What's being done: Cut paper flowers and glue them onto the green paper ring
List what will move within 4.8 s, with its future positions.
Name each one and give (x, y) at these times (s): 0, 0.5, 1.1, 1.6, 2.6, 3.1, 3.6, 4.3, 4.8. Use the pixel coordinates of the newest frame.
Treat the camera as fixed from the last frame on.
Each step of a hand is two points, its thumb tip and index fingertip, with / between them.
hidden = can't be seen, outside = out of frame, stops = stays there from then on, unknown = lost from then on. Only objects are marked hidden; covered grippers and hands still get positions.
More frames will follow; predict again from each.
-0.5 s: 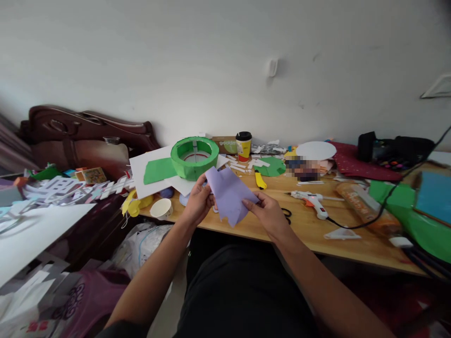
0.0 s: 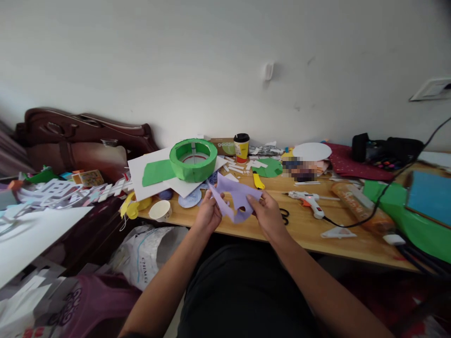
purple paper sheet: (235, 197) (234, 196) (231, 203) (233, 202) (229, 206) (223, 208) (227, 211) (230, 210) (229, 207)
left hand: (223, 194)/(218, 186) (223, 187)/(214, 171) (233, 198)/(230, 201) (229, 208)/(230, 206) (224, 210)/(223, 203) (220, 207)/(218, 200) (226, 207)/(226, 202) (223, 198)/(227, 192) (231, 202)/(234, 199)
right hand: (247, 194)/(248, 193) (246, 205)/(241, 195) (243, 200)/(237, 202) (239, 210)/(236, 207) (238, 207)/(240, 198) (229, 226)/(228, 207) (236, 209)/(236, 206) (236, 210)/(237, 213) (242, 203)/(241, 208)

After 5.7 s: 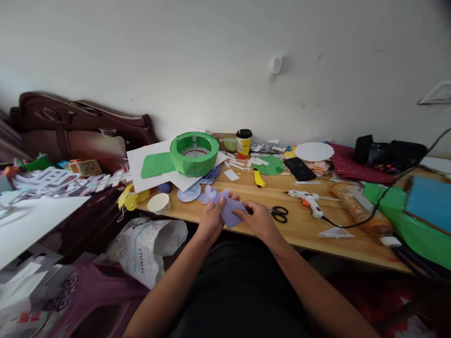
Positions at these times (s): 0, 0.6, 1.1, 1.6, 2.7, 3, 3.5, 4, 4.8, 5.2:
purple paper sheet: (230, 209) (234, 209) (248, 200) (228, 203) (216, 188) (221, 195) (228, 194) (230, 195) (232, 197) (232, 199)
black-handled scissors: (277, 213) (277, 213) (277, 213) (277, 213) (249, 225) (245, 231) stops
left hand: (226, 197)/(231, 194) (226, 196)/(232, 197) (226, 206)/(230, 213) (225, 203)/(225, 211) (217, 198)/(210, 195) (218, 197)/(213, 199) (230, 205)/(222, 197) (231, 209)/(228, 211) (230, 207)/(229, 205) (231, 207)/(230, 208)
right hand: (233, 210)/(236, 212) (242, 205)/(242, 215) (258, 198)/(257, 205) (256, 210)/(254, 212) (249, 237)/(246, 228) (240, 236)/(242, 242) (236, 239)/(241, 246) (239, 238)/(239, 241) stops

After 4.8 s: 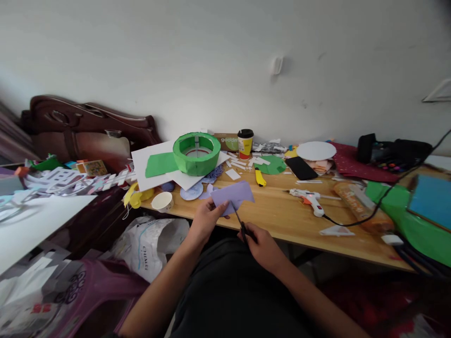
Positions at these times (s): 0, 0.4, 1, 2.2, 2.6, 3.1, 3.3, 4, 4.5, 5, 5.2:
purple paper sheet: (233, 194) (233, 196) (234, 198) (227, 205) (207, 204) (181, 210) (152, 210) (220, 207) (224, 206) stops
black-handled scissors: (242, 225) (241, 225) (242, 222) (270, 212) (251, 204) (207, 222) (199, 225) (242, 226) stops
notched purple paper scrap: (229, 210) (229, 210) (229, 210) (229, 210) (229, 210) (199, 227) hidden hidden hidden hidden hidden
left hand: (231, 204)/(230, 202) (231, 204)/(231, 205) (234, 204)/(233, 206) (233, 204)/(233, 208) (213, 210)/(211, 210) (186, 211)/(184, 211) (166, 209)/(162, 211) (233, 215)/(228, 211) (235, 214)/(233, 215) stops
right hand: (243, 234)/(240, 237) (242, 234)/(240, 237) (244, 232)/(241, 236) (262, 218)/(262, 226) (248, 212)/(251, 207) (207, 230)/(206, 225) (195, 236)/(196, 233) (240, 238)/(240, 234) (242, 239)/(240, 238) stops

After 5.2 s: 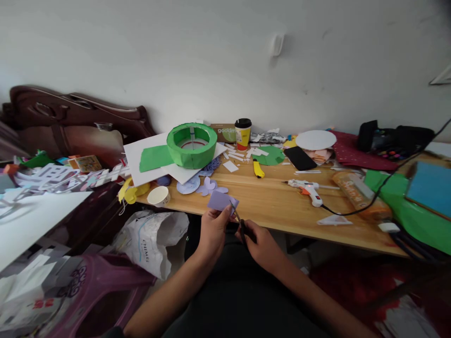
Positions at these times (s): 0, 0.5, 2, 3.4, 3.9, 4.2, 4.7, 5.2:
purple paper sheet: (223, 202) (223, 205) (228, 201) (239, 195) (242, 196) (244, 196) (248, 199) (251, 199)
black-handled scissors: (240, 222) (241, 223) (246, 222) (251, 219) (251, 218) (251, 220) (254, 220) (255, 217)
left hand: (232, 206)/(231, 209) (233, 208)/(231, 209) (238, 210)/(235, 214) (244, 205)/(238, 211) (241, 202)/(238, 208) (240, 203)/(236, 206) (244, 201)/(240, 207) (243, 198)/(242, 205)
right hand: (241, 233)/(237, 232) (242, 234)/(240, 234) (248, 234)/(245, 233) (255, 230)/(250, 229) (255, 229)/(249, 228) (256, 230)/(250, 230) (257, 231)/(252, 229) (259, 228)/(255, 228)

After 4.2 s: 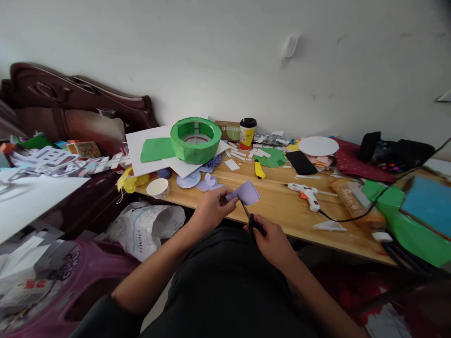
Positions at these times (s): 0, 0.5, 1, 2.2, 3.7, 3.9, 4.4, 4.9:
purple paper sheet: (246, 193) (249, 197) (253, 197) (252, 202) (254, 209) (253, 212) (259, 210) (249, 204)
black-handled scissors: (249, 218) (252, 218) (253, 216) (255, 219) (257, 225) (258, 226) (256, 227) (250, 231)
left hand: (241, 200)/(237, 202) (245, 199)/(241, 204) (245, 195)/(243, 202) (249, 200)/(247, 209) (244, 206)/(238, 211) (243, 210)/(239, 213) (245, 216)/(238, 217) (240, 216)/(239, 224)
right hand: (254, 228)/(247, 228) (254, 229)/(250, 227) (257, 226)/(253, 227) (257, 230)/(254, 229) (263, 235)/(258, 237) (264, 236)/(259, 238) (263, 240)/(263, 244) (253, 244)/(251, 246)

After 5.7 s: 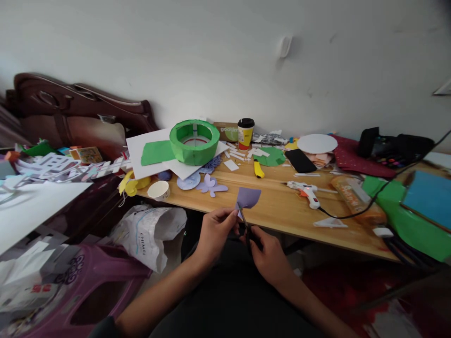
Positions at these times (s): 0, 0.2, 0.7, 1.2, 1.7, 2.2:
purple paper sheet: (247, 198) (248, 202) (251, 203) (250, 214) (252, 207) (250, 213)
black-handled scissors: (246, 225) (246, 226) (252, 224) (253, 225) stops
right hand: (249, 241)/(243, 239) (250, 240)/(244, 238) (258, 236)/(251, 234) (258, 236)/(252, 232) (259, 232)/(252, 227) (262, 232)/(254, 226)

